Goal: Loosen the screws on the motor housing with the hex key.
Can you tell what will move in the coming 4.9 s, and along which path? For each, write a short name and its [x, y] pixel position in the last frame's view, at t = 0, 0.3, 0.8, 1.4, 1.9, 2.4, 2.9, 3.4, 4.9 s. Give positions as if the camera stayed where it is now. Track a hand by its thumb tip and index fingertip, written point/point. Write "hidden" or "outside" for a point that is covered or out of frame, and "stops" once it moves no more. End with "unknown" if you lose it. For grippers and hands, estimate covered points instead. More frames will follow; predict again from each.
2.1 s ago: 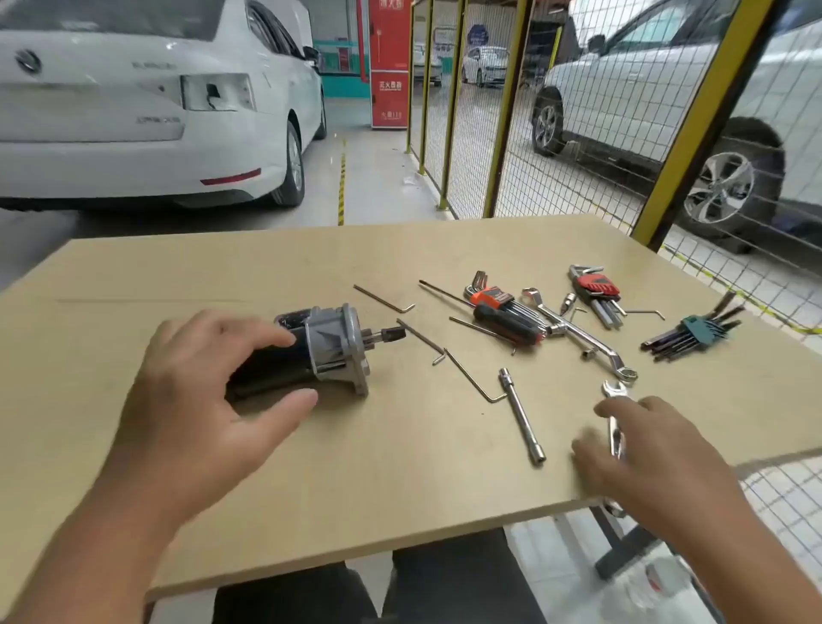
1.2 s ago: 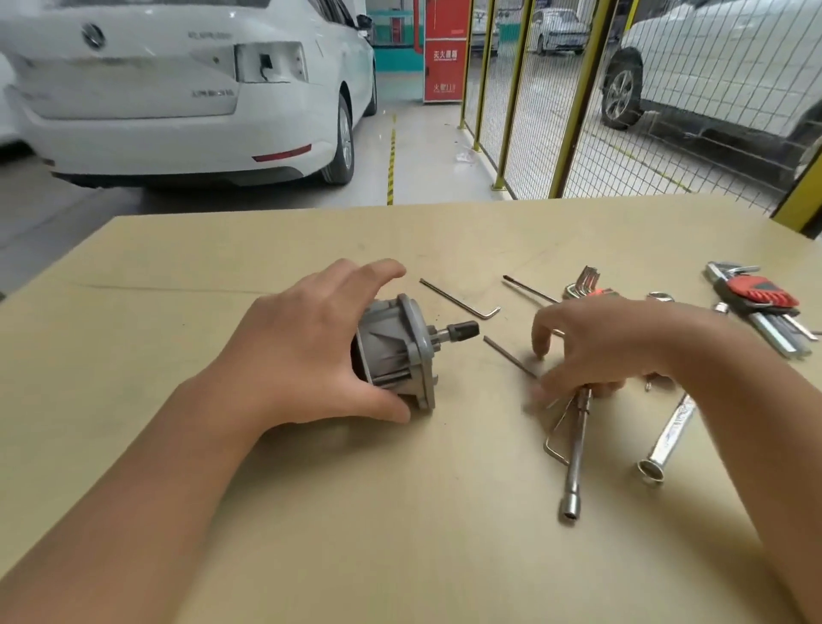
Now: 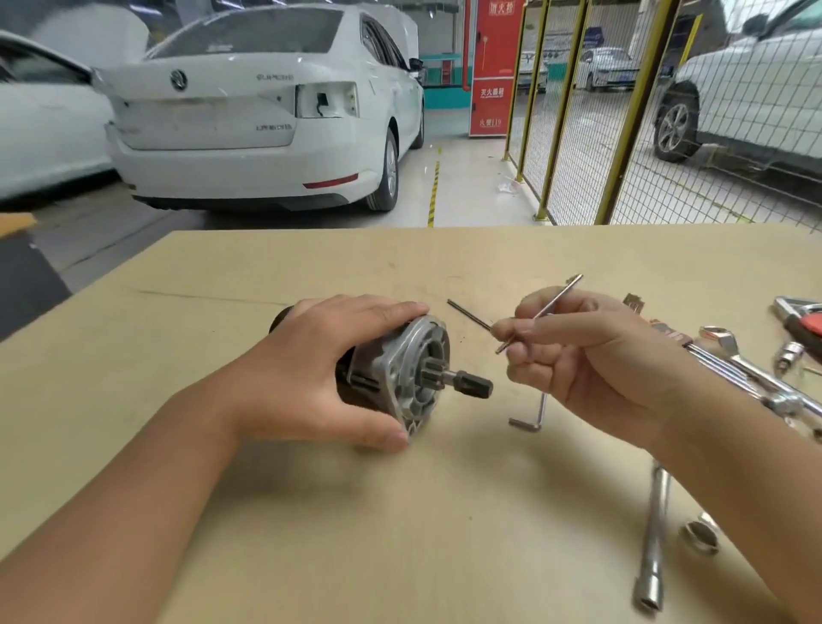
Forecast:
black and silver starter motor: [372, 367] [380, 352] [399, 356] [400, 358] [396, 358] [388, 361] [394, 360] [396, 352] [403, 361]
thin silver hex key: [541, 313] [508, 325] [492, 332] [496, 379] [483, 381] [479, 387] [594, 440] stops
thicker silver hex key: [541, 408] [541, 408] [541, 408] [541, 408] [541, 408] [541, 408] [541, 408] [527, 374] [469, 386]
left hand: [407, 440]/[429, 311] [445, 420]/[430, 315] [423, 379]/[423, 324] [426, 379]/[427, 311] [420, 379]/[421, 313] [434, 396]/[438, 309] [457, 421]/[462, 307] [453, 420]/[454, 295] [431, 381]/[447, 311]
right hand: [518, 336]/[518, 316] [522, 305]/[515, 307] [503, 330]/[510, 337] [501, 369]/[518, 398] [488, 375]/[502, 406] [486, 397]/[507, 404] [580, 392]/[581, 369] [526, 376]/[536, 382] [473, 383]/[505, 407]

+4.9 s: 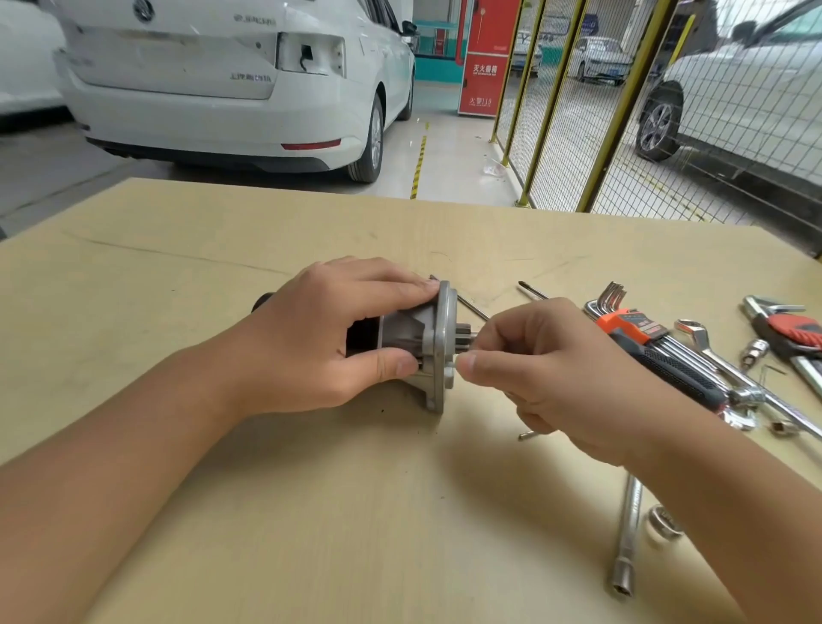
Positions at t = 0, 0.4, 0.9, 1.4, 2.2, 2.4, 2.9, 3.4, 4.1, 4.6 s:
black and silver starter motor: [383, 335] [365, 337] [357, 329] [363, 311] [356, 307] [357, 308] [357, 307] [359, 305] [359, 304] [371, 303]
thicker silver hex key: [457, 364] [448, 367] [497, 358] [512, 341] [487, 330] [480, 331] [475, 333] [482, 328] [512, 315] [499, 321]
left hand: [411, 358]/[433, 285] [410, 365]/[445, 280] [459, 360]/[448, 360] [434, 353]/[442, 288] [405, 346]/[385, 254] [403, 347]/[382, 253] [391, 325]/[389, 262] [385, 315]/[389, 261] [383, 315]/[390, 261] [399, 315]/[397, 261]
right hand: [455, 362]/[488, 388] [449, 371]/[469, 388] [467, 354]/[475, 339] [489, 379]/[499, 393] [500, 354]/[520, 373] [504, 348]/[512, 371] [491, 332]/[489, 352] [486, 329]/[488, 316] [520, 347]/[493, 319] [503, 333]/[485, 332]

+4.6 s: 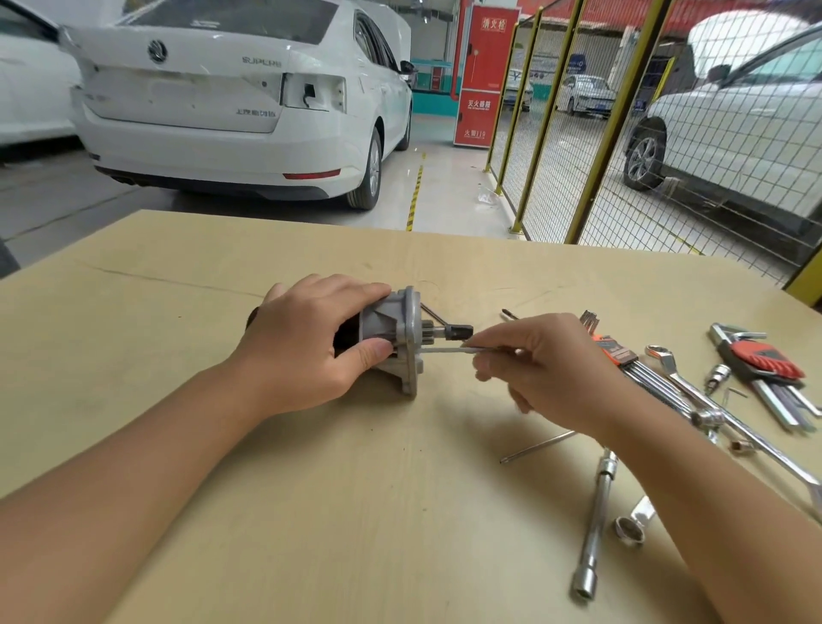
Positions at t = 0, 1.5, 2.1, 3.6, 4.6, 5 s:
black and silver starter motor: [362, 331] [395, 333] [397, 328] [388, 320] stops
thicker silver hex key: [464, 350] [470, 350] [496, 351] [497, 339] [483, 345] [475, 346]
left hand: [386, 341]/[386, 291] [416, 345]/[419, 303] [415, 345]/[421, 305] [402, 329]/[393, 280] stops
right hand: [482, 358]/[466, 357] [482, 347]/[483, 349] [528, 335]/[540, 322] [526, 285]/[465, 327] [493, 325]/[496, 377] [484, 343]/[496, 361]

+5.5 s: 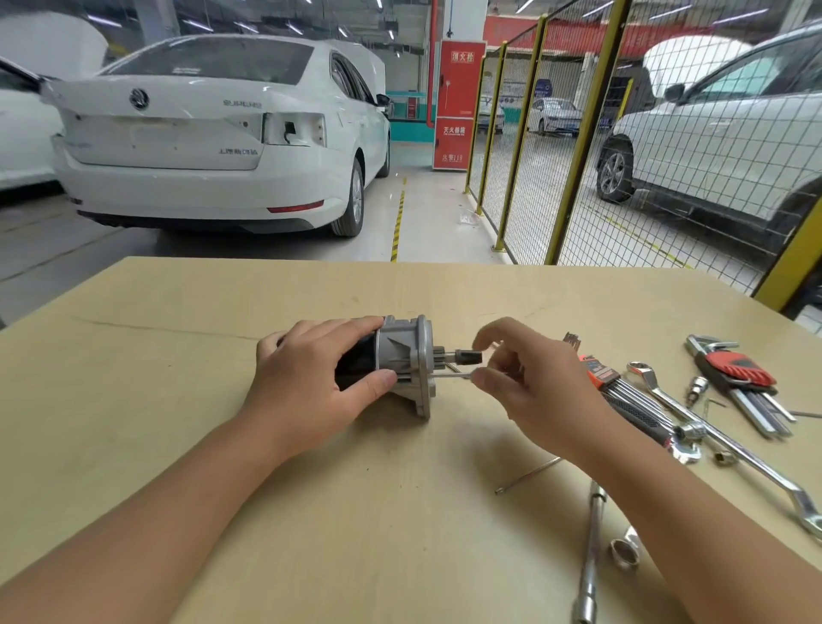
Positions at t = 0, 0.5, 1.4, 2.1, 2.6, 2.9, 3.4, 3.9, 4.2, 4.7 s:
thicker silver hex key: [464, 374] [471, 378] [468, 379] [486, 376] [506, 374] [501, 378] [486, 380] [493, 381] stops
left hand: [389, 369]/[381, 316] [402, 378]/[392, 329] [402, 377]/[400, 344] [437, 393]/[434, 348] [460, 376]/[453, 377] [460, 383]/[453, 374] [401, 382]/[390, 330] stops
right hand: [475, 375]/[476, 358] [482, 376]/[484, 382] [477, 377]/[479, 381] [477, 385]/[483, 377] [509, 320]/[518, 336] [503, 346]/[522, 398] [493, 380]/[506, 394] [527, 400]/[496, 381] [532, 408]/[495, 367] [513, 381]/[504, 368]

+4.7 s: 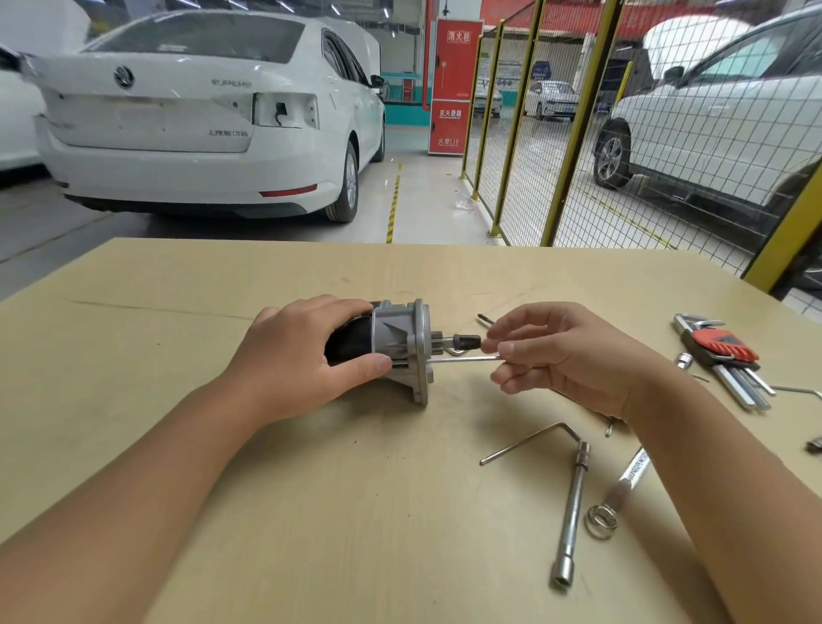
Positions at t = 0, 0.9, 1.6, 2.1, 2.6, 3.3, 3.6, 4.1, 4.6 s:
right hand: [500, 356]/[492, 344] [514, 336]/[511, 347] [518, 388]/[507, 370] [498, 355]/[496, 367] [518, 330]/[500, 334] [508, 390]/[507, 380] [505, 371]/[513, 370] [519, 336]/[525, 339] [523, 394]/[510, 375]

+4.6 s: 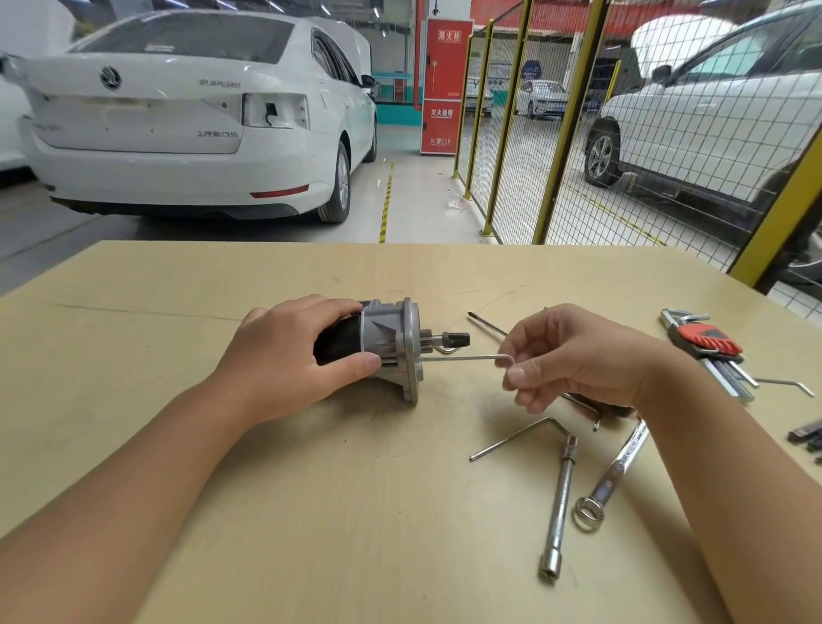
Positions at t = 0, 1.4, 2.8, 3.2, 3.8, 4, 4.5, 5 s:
right hand: [511, 390]/[499, 372] [491, 373]/[490, 361] [500, 392]/[487, 370] [491, 334]/[491, 365] [492, 350]/[492, 356] [498, 345]/[499, 333] [505, 343]/[514, 336] [501, 370]/[488, 360]

